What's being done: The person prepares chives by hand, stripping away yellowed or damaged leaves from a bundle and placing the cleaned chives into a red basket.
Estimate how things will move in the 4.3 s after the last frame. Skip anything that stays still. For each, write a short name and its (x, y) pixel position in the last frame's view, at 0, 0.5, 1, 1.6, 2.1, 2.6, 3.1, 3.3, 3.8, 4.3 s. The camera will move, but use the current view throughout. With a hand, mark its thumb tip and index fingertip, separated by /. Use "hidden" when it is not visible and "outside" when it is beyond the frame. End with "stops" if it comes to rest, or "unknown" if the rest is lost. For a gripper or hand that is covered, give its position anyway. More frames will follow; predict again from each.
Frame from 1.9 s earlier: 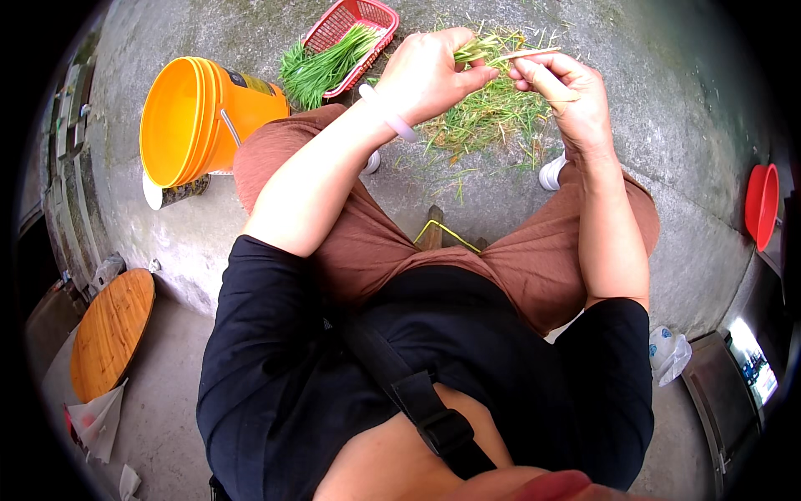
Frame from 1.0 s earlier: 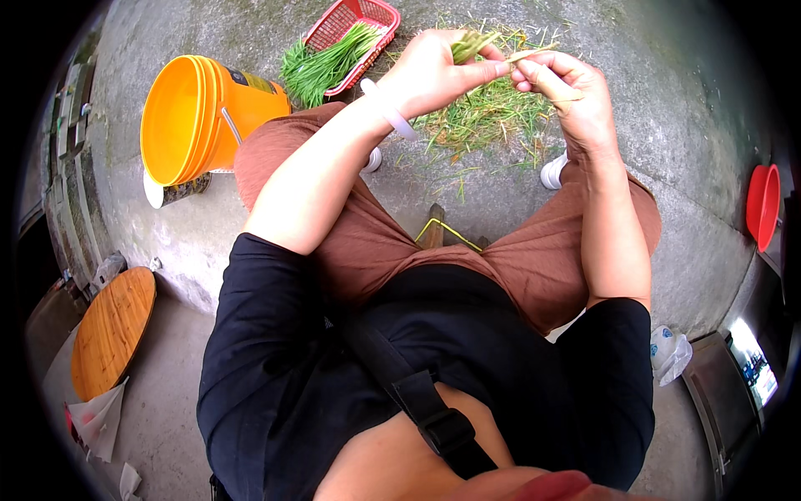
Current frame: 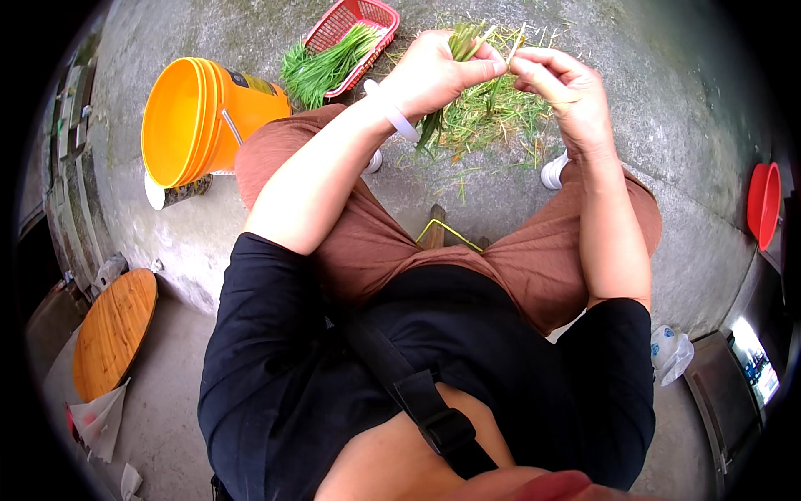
bunch of green chives: (447, 80) (446, 80) (448, 83) (443, 82) (453, 85) (465, 86) (453, 81) (421, 46) (453, 84) (419, 42)
single chive stalk: (509, 61) (508, 64) (513, 71) (481, 53) (491, 50) (508, 36) (503, 47) (499, 56) (505, 50) (517, 52)
left hand: (504, 65)/(500, 67) (506, 68)/(501, 70) (510, 72)/(507, 75) (477, 53)/(481, 58) (488, 53)/(492, 55) (504, 33)/(516, 45) (481, 13)/(492, 24) outside (491, 31)/(498, 35) (470, 12)/(465, 6)
right hand: (522, 61)/(516, 54) (577, 37)/(565, 28) (538, 50)/(529, 49) (501, 53)/(500, 60) (510, 64)/(517, 66) (584, 38)/(580, 44) (508, 62)/(498, 63) (508, 67)/(500, 71) (503, 62)/(501, 60) (526, 60)/(531, 57)

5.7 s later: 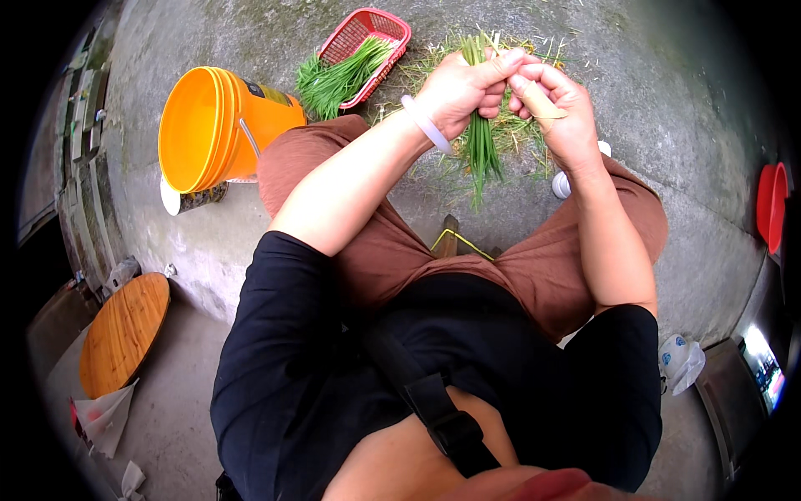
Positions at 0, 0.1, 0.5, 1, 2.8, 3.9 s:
bunch of green chives: (479, 120) (475, 108) (400, 60) (330, 55) (408, 74) (407, 81)
left hand: (518, 53)/(534, 70) (501, 35)/(521, 58) outside (327, 2)/outside (427, 30)/(437, 37) (413, 41)/(430, 52)
right hand: (513, 78)/(505, 73) (510, 79)/(505, 77) (538, 90)/(538, 92) (522, 151)/(521, 151) (545, 158)/(544, 162) (521, 150)/(519, 153)

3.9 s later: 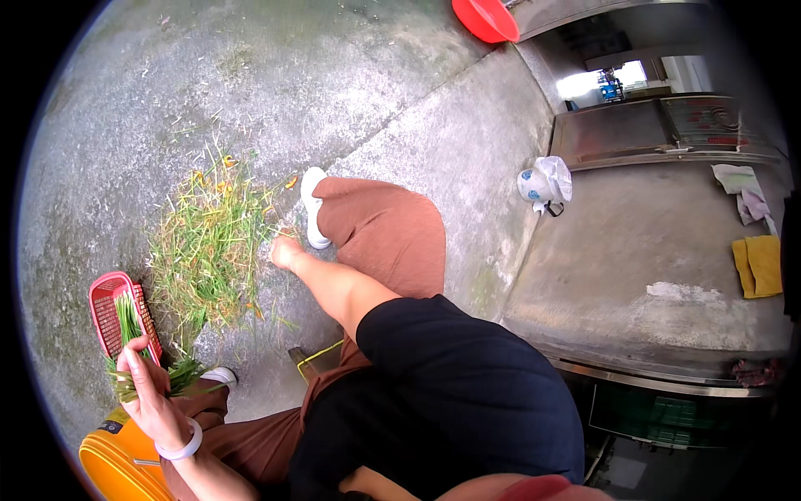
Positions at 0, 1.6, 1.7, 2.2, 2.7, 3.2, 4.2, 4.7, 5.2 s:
bunch of green chives: (156, 380) (158, 343) (147, 345) (123, 330) (177, 317) (112, 325) (95, 340) (103, 324) (109, 361)
left hand: (127, 353)/(140, 341) (76, 345)/(83, 327) (65, 353)/(68, 336) (60, 319)/(61, 292) (95, 302)/(105, 271) (49, 356)/(72, 375) (80, 363)/(83, 364) (77, 346)/(82, 348) unknown
right hand: (272, 250)/(274, 252) (210, 339)/(211, 339) (211, 332)/(212, 332) (218, 280)/(208, 246) (194, 340)/(199, 342) (171, 273)/(171, 271) (174, 263)/(160, 243) (161, 262)/(161, 261) (159, 242)/(147, 298)

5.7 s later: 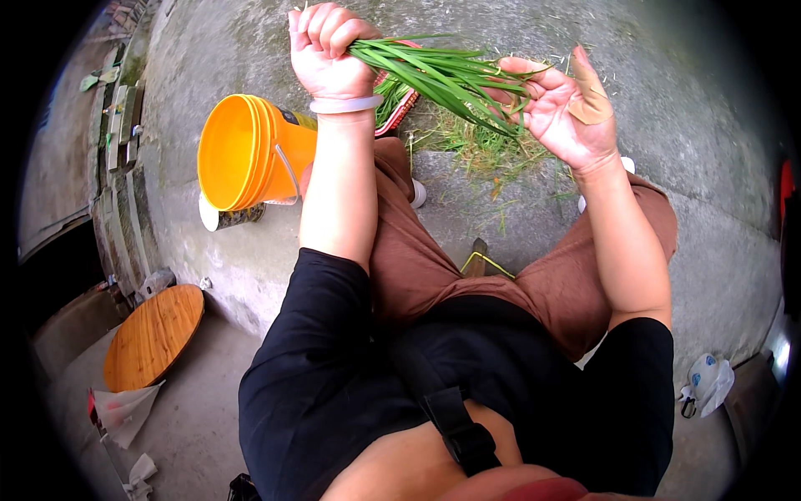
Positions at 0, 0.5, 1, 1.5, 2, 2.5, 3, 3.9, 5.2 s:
bunch of green chives: (407, 63) (397, 67) (404, 70) (408, 71) (412, 72) (402, 77) (402, 77) (441, 62) (452, 87)
left hand: (305, 6)/(309, 41) (288, 16)/(289, 45) (297, 8)/(299, 38) (304, 3)/(307, 39) (305, 2)/(312, 41) (289, 10)/(295, 47) (290, 15)/(294, 48) (369, 8)/(384, 18) (490, 66)/(491, 75)
right hand: (578, 49)/(504, 56) (532, 68)/(531, 52) (508, 97)/(495, 82) (505, 102)/(498, 88) (514, 94)/(507, 86) (546, 74)/(542, 69) (514, 109)/(508, 88) (563, 66)/(541, 55) (554, 60)/(542, 57)

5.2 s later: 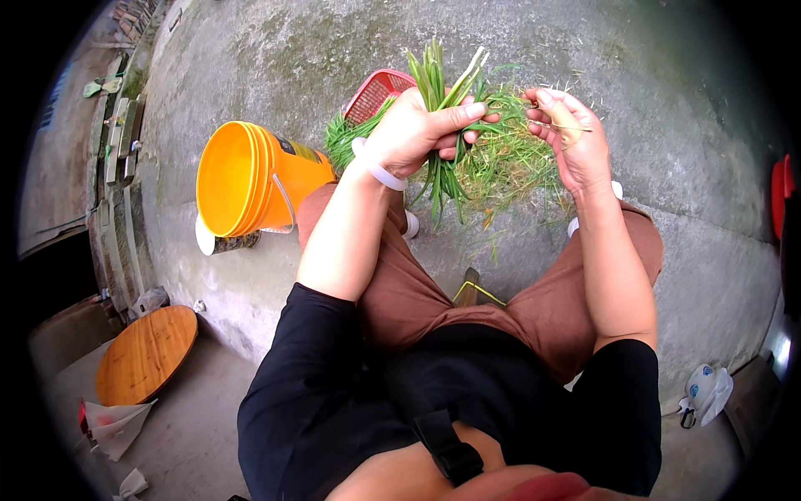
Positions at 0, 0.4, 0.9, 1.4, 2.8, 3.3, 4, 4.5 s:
bunch of green chives: (443, 125) (444, 130) (443, 130) (446, 132) (426, 107) (420, 100) (362, 100) (378, 109)
left hand: (479, 105)/(480, 113) (477, 101)/(486, 114) (485, 108)/(484, 114) (485, 108)/(490, 118) (411, 53)/(444, 50) (393, 50)/(425, 43) (306, 61)/(320, 57) (288, 62)/(290, 87)
right hand: (540, 95)/(529, 91) (527, 103)/(525, 99) (527, 110)/(528, 95) (507, 117)/(504, 110) (561, 98)/(547, 92) (594, 90)/(583, 82) (640, 106)/(632, 98) (555, 127)/(558, 128)

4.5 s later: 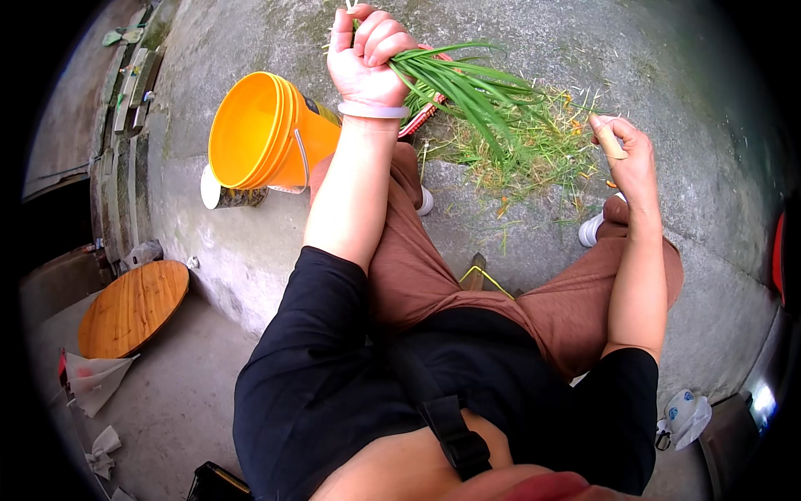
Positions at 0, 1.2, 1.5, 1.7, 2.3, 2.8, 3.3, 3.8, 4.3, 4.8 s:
bunch of green chives: (432, 71) (427, 72) (433, 75) (410, 72) (435, 109) (526, 161) (556, 174) (609, 151) (600, 149) (571, 169)
left hand: (349, 8)/(346, 31) (352, 5)/(349, 36) (357, 6)/(354, 34) (317, 13)/(318, 33) (420, 26)/(434, 51) (573, 160)/(558, 172) (577, 203)/(571, 199) (544, 123)/(559, 143) (538, 114)/(527, 125) (599, 192)/(597, 157)
right hand: (593, 125)/(594, 128) (567, 124)/(572, 121) (560, 122)/(563, 118) (575, 108)/(570, 110) (574, 98)/(566, 99) (594, 106)/(570, 75) (598, 101)/(587, 81) (734, 140)/(729, 127) (728, 128)/(720, 114) (624, 86)/(602, 84)

